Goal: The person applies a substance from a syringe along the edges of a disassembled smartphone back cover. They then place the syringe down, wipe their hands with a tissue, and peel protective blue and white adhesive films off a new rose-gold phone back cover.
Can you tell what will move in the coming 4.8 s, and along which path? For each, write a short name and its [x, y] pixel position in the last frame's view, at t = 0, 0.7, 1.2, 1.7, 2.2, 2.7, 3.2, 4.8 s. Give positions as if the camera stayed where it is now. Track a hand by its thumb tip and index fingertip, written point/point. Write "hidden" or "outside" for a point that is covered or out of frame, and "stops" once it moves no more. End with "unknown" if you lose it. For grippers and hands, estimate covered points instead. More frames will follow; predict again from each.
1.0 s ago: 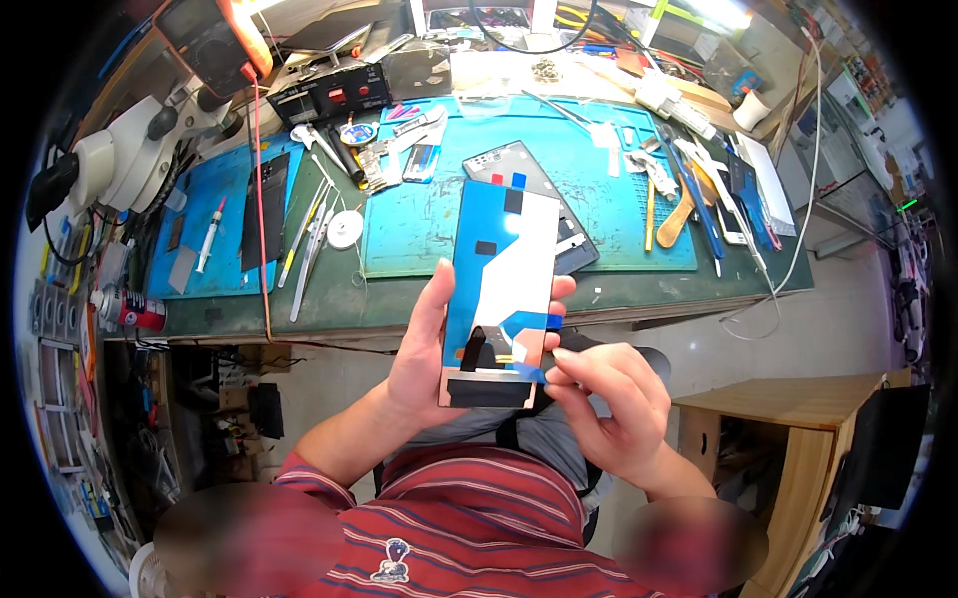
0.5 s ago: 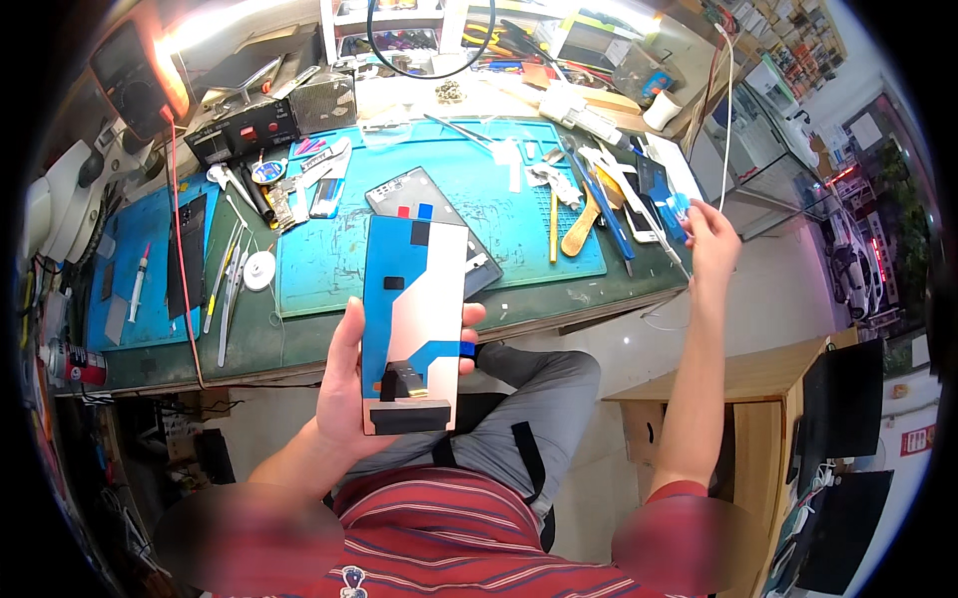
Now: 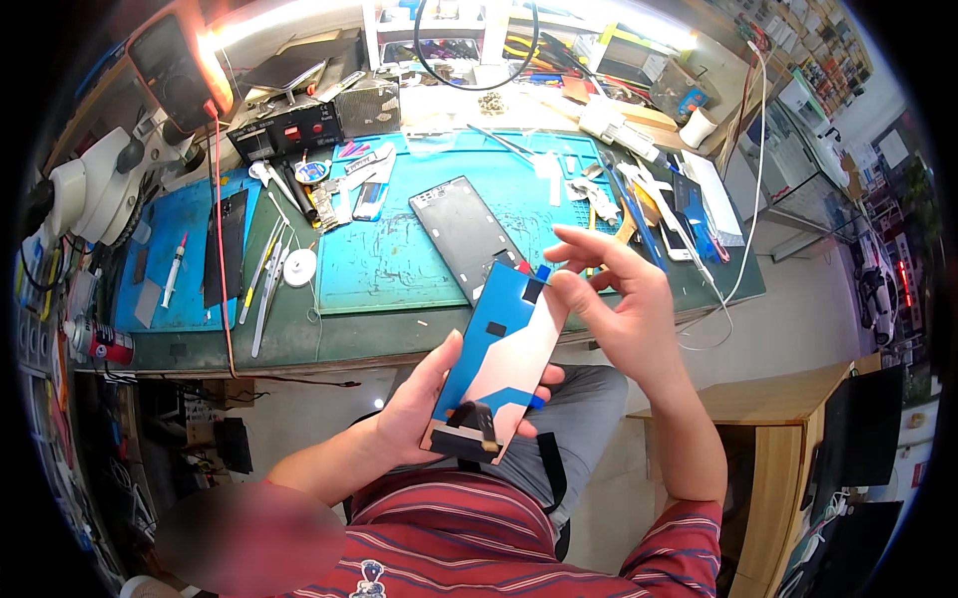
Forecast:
rose-gold phone panel: [497, 363] [498, 353] [492, 341] [494, 342] [492, 338] [495, 348] [494, 349] [503, 334]
large blue protective film: [488, 323] [486, 336] [471, 368] [489, 399] [522, 512] [707, 224] hidden hidden
angled blue film strip with pull tab: [506, 396] [511, 384] [510, 378] [509, 371] [493, 371] [495, 385] [497, 385] [489, 403]
left hand: [450, 321]/[536, 340] [453, 337]/[521, 343] [443, 325]/[522, 337] [452, 315]/[529, 325] [448, 310]/[525, 317] [444, 311]/[531, 319] [443, 328]/[528, 334] [461, 322]/[531, 327]
right hand: [568, 276]/[567, 233] [526, 341]/[534, 316] [506, 411]/[513, 400] [543, 436]/[537, 433] [583, 510]/[587, 507] [732, 242]/[739, 228] [542, 374]/[550, 323] [548, 411]/[541, 379]

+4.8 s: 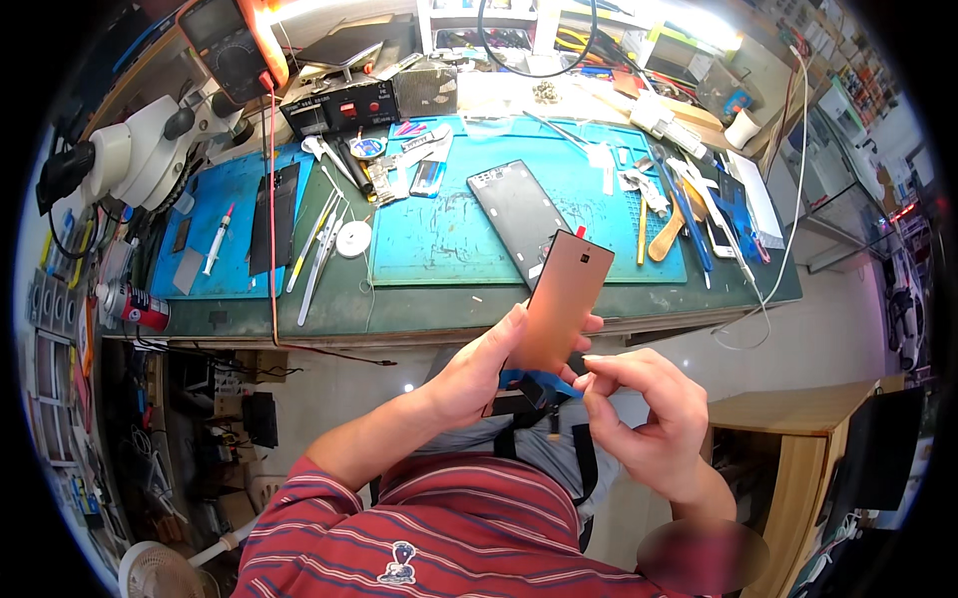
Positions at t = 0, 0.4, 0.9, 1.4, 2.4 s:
rose-gold phone panel: [555, 314] [554, 315] [552, 311] [538, 313] [563, 349]
left hand: [516, 298]/[582, 309] [516, 297]/[583, 313] [507, 281]/[583, 298] [493, 276]/[574, 288] [515, 312]/[590, 332]
right hand: [595, 392]/[594, 357] [590, 393]/[579, 349] [588, 403]/[562, 369] [614, 375]/[604, 340] [597, 339]/[588, 323]

